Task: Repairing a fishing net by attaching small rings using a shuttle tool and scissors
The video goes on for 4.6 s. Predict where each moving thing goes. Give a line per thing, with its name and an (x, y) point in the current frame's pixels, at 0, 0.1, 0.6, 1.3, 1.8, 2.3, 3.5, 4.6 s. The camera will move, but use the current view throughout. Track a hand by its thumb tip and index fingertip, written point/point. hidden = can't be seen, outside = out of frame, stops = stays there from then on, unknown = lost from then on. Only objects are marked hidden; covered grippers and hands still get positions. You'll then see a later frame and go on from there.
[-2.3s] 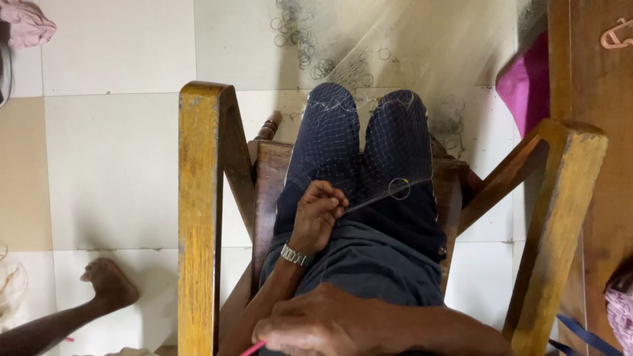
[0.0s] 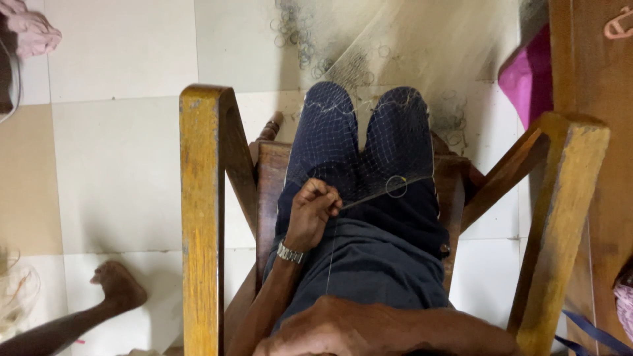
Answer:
pink netting shuttle: hidden (248, 339) (181, 281) (362, 197) (362, 194) (329, 177) (362, 168) (218, 305)
right hand: outside (270, 332)/(258, 326) (233, 275)/(219, 272) (384, 199)/(375, 191) (382, 202)/(373, 193) (341, 187)/(340, 174) (346, 189)/(338, 188) (234, 273)/(239, 285)

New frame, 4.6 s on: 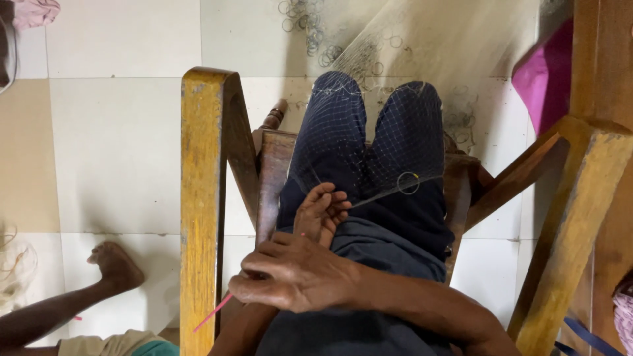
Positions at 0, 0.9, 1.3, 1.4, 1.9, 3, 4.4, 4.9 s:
pink netting shuttle: (220, 307) (216, 275) (208, 280) (208, 280) (210, 271) (226, 213) (244, 172) (233, 198)
translucent fishing net: (391, 114) (382, 115) (380, 114) (379, 113) (381, 114) (391, 113) (407, 112) (411, 111)
left hand: (329, 195)/(332, 188) (336, 197)/(335, 192) (339, 197)/(338, 192) (338, 197)/(337, 192) (337, 193)/(337, 190) (340, 194)/(341, 183) (347, 176)/(357, 175) (362, 176)/(367, 178)
right hand: (238, 273)/(242, 285) (235, 258)/(230, 262) (224, 265)/(219, 267) (224, 263)/(219, 268) (232, 253)/(222, 257) (248, 200)/(236, 208) (291, 168)/(260, 165) (270, 188)/(252, 181)

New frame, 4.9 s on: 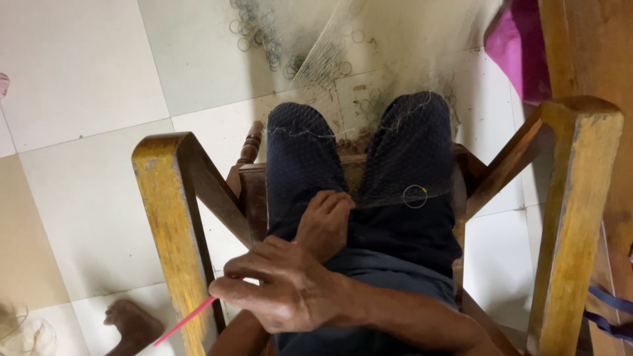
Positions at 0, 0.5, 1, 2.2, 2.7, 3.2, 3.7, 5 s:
pink netting shuttle: (198, 311) (213, 320) (215, 342) (189, 315) (239, 297) (366, 217) (352, 218) (337, 220)
translucent fishing net: (383, 129) (384, 128) (385, 127) (380, 126) (380, 127) (371, 128) stops
left hand: (347, 207)/(353, 207) (342, 220)/(349, 218) (334, 191)/(334, 184) (329, 201)/(331, 208) (339, 206)/(337, 211) (331, 200)/(335, 205) (323, 205)/(327, 211) (322, 206)/(326, 211)
right hand: (238, 282)/(216, 283) (249, 298)/(228, 296) (237, 323)/(227, 318) (217, 295)/(204, 291) (275, 288)/(263, 276) (388, 224)/(375, 216) (371, 220)/(362, 216) (349, 221)/(344, 210)

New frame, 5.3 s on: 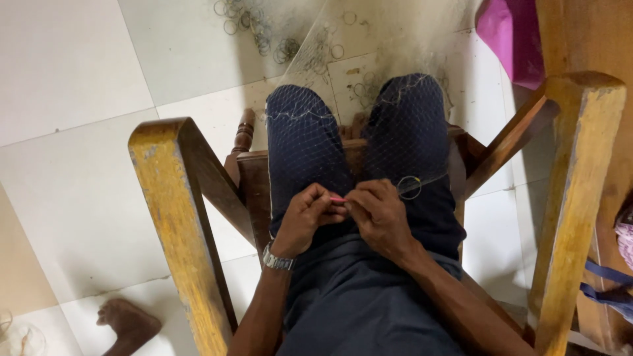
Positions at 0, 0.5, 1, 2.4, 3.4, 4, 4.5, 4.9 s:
pink netting shuttle: (338, 200) (235, 273) (223, 297) (332, 224) (366, 209) (374, 214) (379, 203) (372, 196)
left hand: (330, 196)/(332, 201) (345, 194)/(347, 200) (347, 201)/(342, 201) (339, 201)/(343, 194) (343, 212)/(345, 203) (347, 204)/(348, 200) stops
right hand: (342, 202)/(341, 201) (271, 254)/(252, 257) (262, 268)/(243, 277) (344, 223)/(345, 226) (358, 221)/(363, 223) (368, 217)/(369, 215) (373, 205)/(372, 201) (368, 194)/(365, 189)

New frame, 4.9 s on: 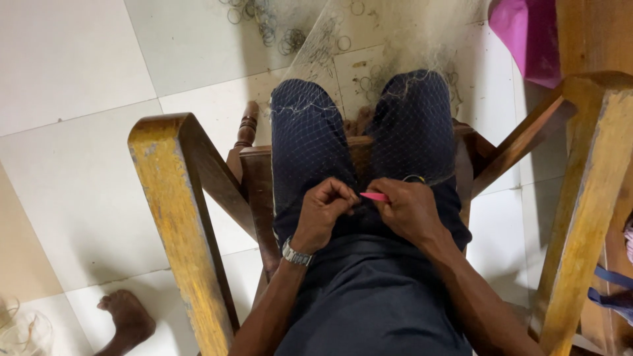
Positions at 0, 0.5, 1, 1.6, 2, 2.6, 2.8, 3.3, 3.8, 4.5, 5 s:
pink netting shuttle: (376, 197) (362, 237) (389, 219) (338, 287) (333, 295) (336, 285) (335, 285) (323, 283) (308, 274) (374, 196) (373, 196)
translucent fishing net: (381, 104) (381, 105) (378, 107) (381, 106) (382, 107) (393, 108) (392, 108) (390, 109) (392, 109) stops
left hand: (352, 200)/(349, 197) (351, 201)/(347, 199) (347, 202)/(341, 194) (345, 210)/(343, 204) (343, 210)/(344, 198) (349, 207)/(353, 206) (344, 209)/(348, 204) (351, 213)/(347, 203) (350, 207)/(346, 202) (353, 203)/(347, 195) (353, 201)/(346, 192)
right hand: (372, 194)/(369, 189) (358, 232)/(350, 226) (375, 213)/(371, 207) (342, 277)/(331, 266) (337, 279)/(329, 273) (337, 276)/(330, 265) (336, 274)/(329, 265) (328, 274)/(321, 264) (316, 269)/(307, 251) (395, 198)/(376, 192) (391, 196)/(378, 193)

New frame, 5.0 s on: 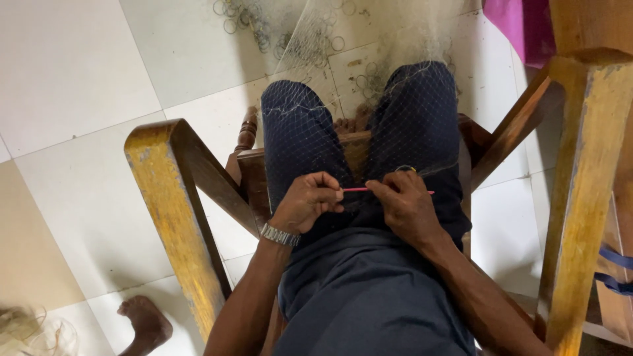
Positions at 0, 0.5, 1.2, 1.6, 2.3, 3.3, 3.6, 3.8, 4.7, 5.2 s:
pink netting shuttle: (364, 189) (359, 189) (332, 188) (320, 177) (345, 189) (342, 184) (344, 180) (345, 180) (342, 153) (297, 154)
right hand: (383, 188)/(369, 185) (376, 190)/(366, 185) (338, 190)/(334, 179) (324, 181)/(331, 181) (351, 218)/(354, 219) (334, 185)/(341, 155) (335, 187)/(340, 169) (335, 181)/(340, 180) (341, 162)/(323, 150) (306, 171)/(298, 160)

